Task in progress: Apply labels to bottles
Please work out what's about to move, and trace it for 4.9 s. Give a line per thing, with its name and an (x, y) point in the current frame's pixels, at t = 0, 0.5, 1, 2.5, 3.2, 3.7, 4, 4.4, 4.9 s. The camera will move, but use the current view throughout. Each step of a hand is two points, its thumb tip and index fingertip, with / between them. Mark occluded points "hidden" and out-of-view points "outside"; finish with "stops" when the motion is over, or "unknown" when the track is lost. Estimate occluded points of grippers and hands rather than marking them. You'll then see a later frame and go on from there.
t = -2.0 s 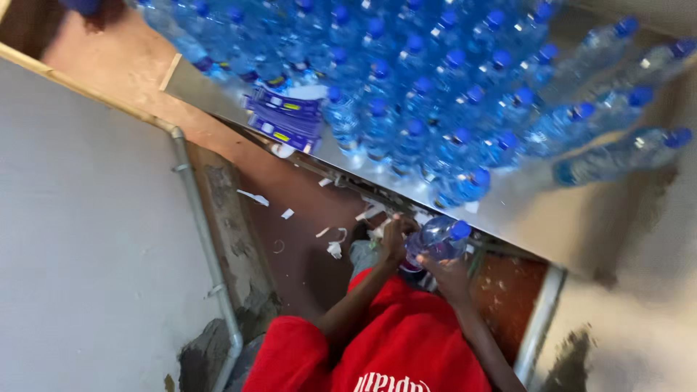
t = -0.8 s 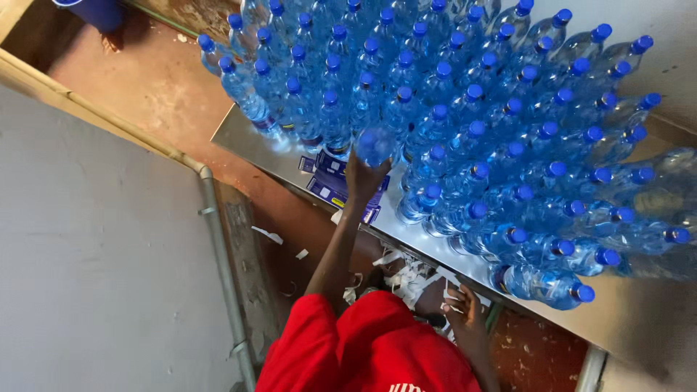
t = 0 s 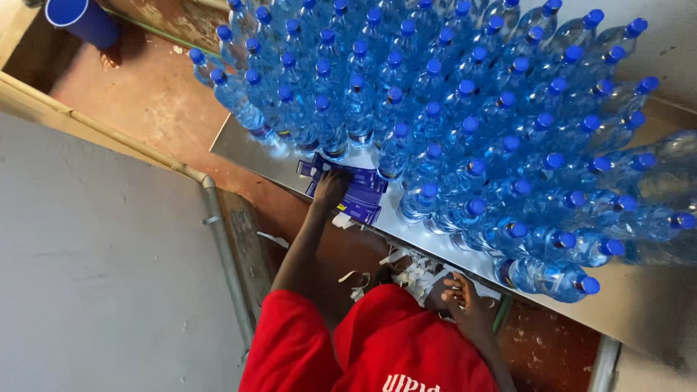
purple bottle label: (348, 180) (350, 178) (356, 178) (464, 250) (475, 298) (474, 298) (452, 265) (502, 263) (627, 384)
white backing paper strip: hidden hidden hidden hidden hidden hidden (500, 316) (504, 333) hidden
left hand: (353, 184)/(360, 178) (376, 197)/(373, 178) (373, 172)/(371, 167) (426, 231)/(423, 236) (469, 290)/(468, 297) (463, 290)/(462, 298) (408, 232)/(417, 239) (489, 306)/(500, 320) (563, 379)/(582, 381)
right hand: (443, 297)/(453, 274) (437, 299)/(442, 280) (434, 303)/(438, 286) (499, 265)/(499, 268) (494, 300)/(489, 302) (493, 310)/(483, 302) (502, 327)/(495, 333) (516, 349)/(523, 340) (647, 385)/(670, 391)

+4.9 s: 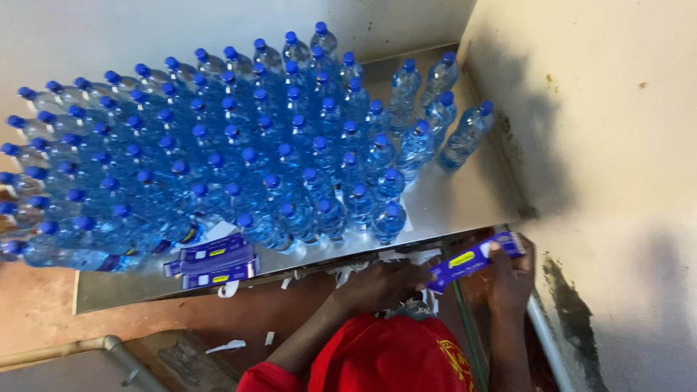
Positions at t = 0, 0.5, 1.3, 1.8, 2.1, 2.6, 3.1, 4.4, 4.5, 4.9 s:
clear water bottle with blue cap: (414, 152) (414, 152) (436, 189) (431, 192) (432, 192) stops
purple bottle label: (470, 259) (569, 260) (484, 238) (454, 219) (443, 223) (448, 235) (444, 227) stops
left hand: (421, 290)/(430, 282) (445, 186)/(412, 163) (460, 191)/(430, 186) (469, 238)/(447, 218) (436, 219)/(433, 222) (463, 251)/(439, 219) (441, 231)/(434, 231) (418, 220)/(418, 236) (417, 220)/(415, 236) (419, 221)/(422, 225)
right hand: (496, 249)/(512, 241) (589, 261)/(597, 261) (506, 224)/(514, 224) (460, 216)/(465, 218) (452, 227)/(461, 230) (461, 232)/(467, 232) (467, 221)/(472, 224) (466, 207)/(471, 209) (466, 208)/(472, 210) (462, 213)/(466, 217)

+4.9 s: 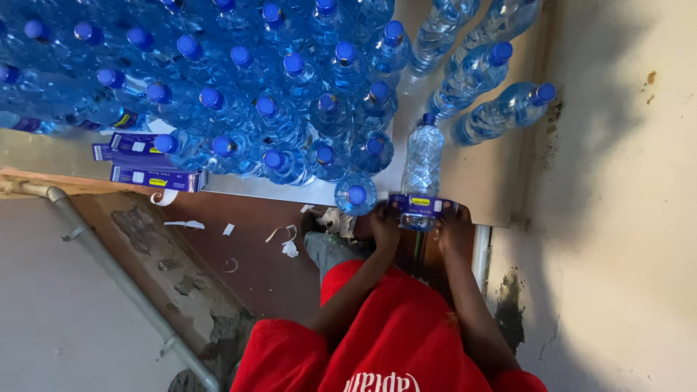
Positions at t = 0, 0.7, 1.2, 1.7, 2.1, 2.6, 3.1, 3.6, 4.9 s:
clear water bottle with blue cap: (423, 172) (406, 183) (407, 194) (426, 214) (416, 237) (398, 189) (398, 183) stops
purple bottle label: (420, 205) (404, 216) (403, 227) (403, 241) (399, 257) hidden hidden hidden hidden
purple bottle label: hidden hidden hidden hidden hidden (137, 151) (145, 140) (150, 143) (341, 266)
left hand: (396, 193)/(398, 199) (413, 229)/(395, 211) (382, 209)/(376, 202) (402, 208)/(407, 214) (394, 205)/(388, 223) (204, 201)/(184, 181) (198, 134)/(198, 133) (193, 134)/(191, 144) (343, 225)/(332, 219)
right hand: (448, 200)/(451, 205) (422, 214)/(418, 204) (383, 184)/(420, 177) (411, 217)/(439, 191) (397, 240)/(427, 208) (372, 196)/(414, 164) (403, 234)/(432, 218) (384, 228)/(403, 212) (373, 237)/(370, 232)

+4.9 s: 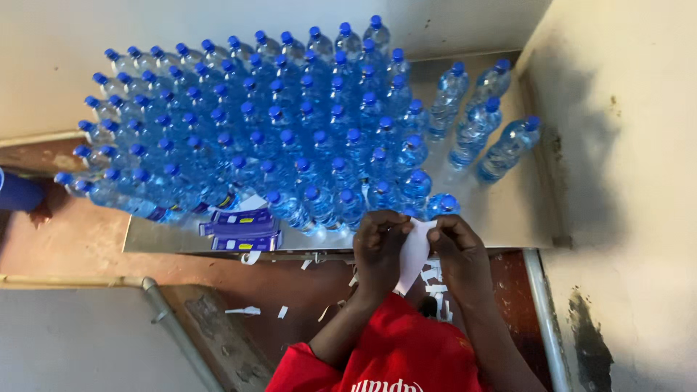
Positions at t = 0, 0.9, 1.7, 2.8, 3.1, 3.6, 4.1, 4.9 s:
purple bottle label: (414, 253) (426, 238) (425, 265) (499, 234) (498, 242) (480, 232) (479, 188) (531, 270)
white backing paper strip: hidden hidden hidden hidden hidden (523, 254) (489, 299) hidden
left hand: (408, 228)/(401, 223) (410, 214)/(421, 225) (431, 218)/(433, 219) (488, 263)/(500, 253) (491, 250)/(492, 256) (461, 230)/(462, 230) (435, 193)/(460, 189) (497, 298)/(503, 295)
right hand: (433, 237)/(429, 235) (445, 229)/(441, 229) (444, 236)/(447, 235) (520, 261)/(517, 255) (496, 264)/(509, 252) (541, 270)/(538, 271) (494, 313)/(515, 316) (524, 301)/(554, 259)

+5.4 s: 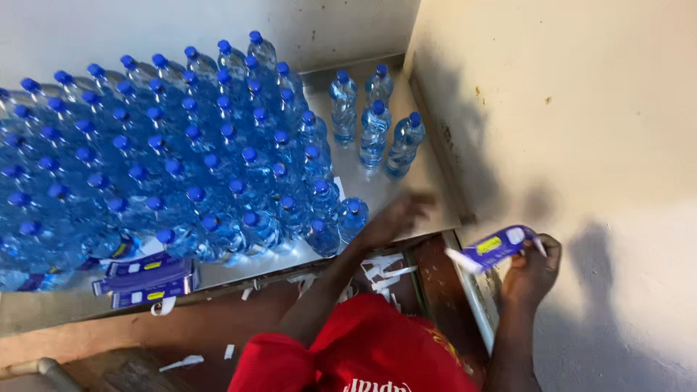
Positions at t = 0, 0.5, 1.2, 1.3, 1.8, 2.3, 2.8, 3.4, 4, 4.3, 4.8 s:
clear water bottle with blue cap: (404, 146) (417, 138) (416, 193) (412, 195) (412, 195) (412, 195) (407, 196) (404, 204) (434, 213) (424, 220) (386, 189)
purple bottle label: (492, 247) (491, 281) (418, 214) (412, 222) (417, 228) (414, 224) (406, 227) (404, 234) (419, 250) (417, 260) hidden
left hand: (416, 209)/(436, 203) (438, 147)/(410, 134) (425, 219)/(403, 204) (398, 211)/(397, 221) (397, 213)/(395, 218) (398, 208)/(397, 216) (391, 206)/(391, 222) (383, 224)/(391, 230) (403, 226)/(405, 227) (405, 228)/(407, 243) (341, 279)/(353, 290)
right hand: (530, 246)/(542, 244) (516, 274)/(528, 259) (427, 217)/(433, 218) (427, 224)/(434, 224) (438, 221)/(441, 223) (434, 220)/(437, 221) (423, 218)/(426, 218) (422, 214)/(421, 220) (427, 208)/(437, 199) (411, 244)/(424, 213) (373, 203)/(385, 178)

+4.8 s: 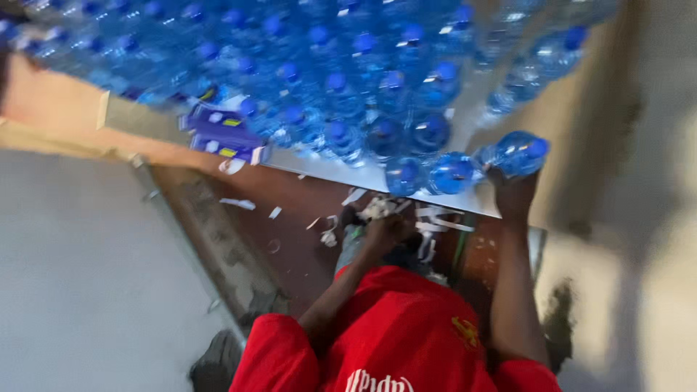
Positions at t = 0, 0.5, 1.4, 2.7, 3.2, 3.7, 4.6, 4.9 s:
clear water bottle with blue cap: (510, 156) (477, 128) stops
purple bottle label: hidden (222, 115) (211, 118) (323, 168) (353, 147) (417, 178) (365, 146) (392, 143)
left hand: (397, 214)/(404, 231) (259, 116)/(253, 110) (211, 123)/(197, 122) (312, 143)/(318, 145) (318, 141)/(321, 150) (365, 212)/(370, 197) (380, 183)/(397, 192) (379, 173)/(389, 184)
right hand: (479, 160)/(513, 136) (472, 161)/(498, 117) unknown

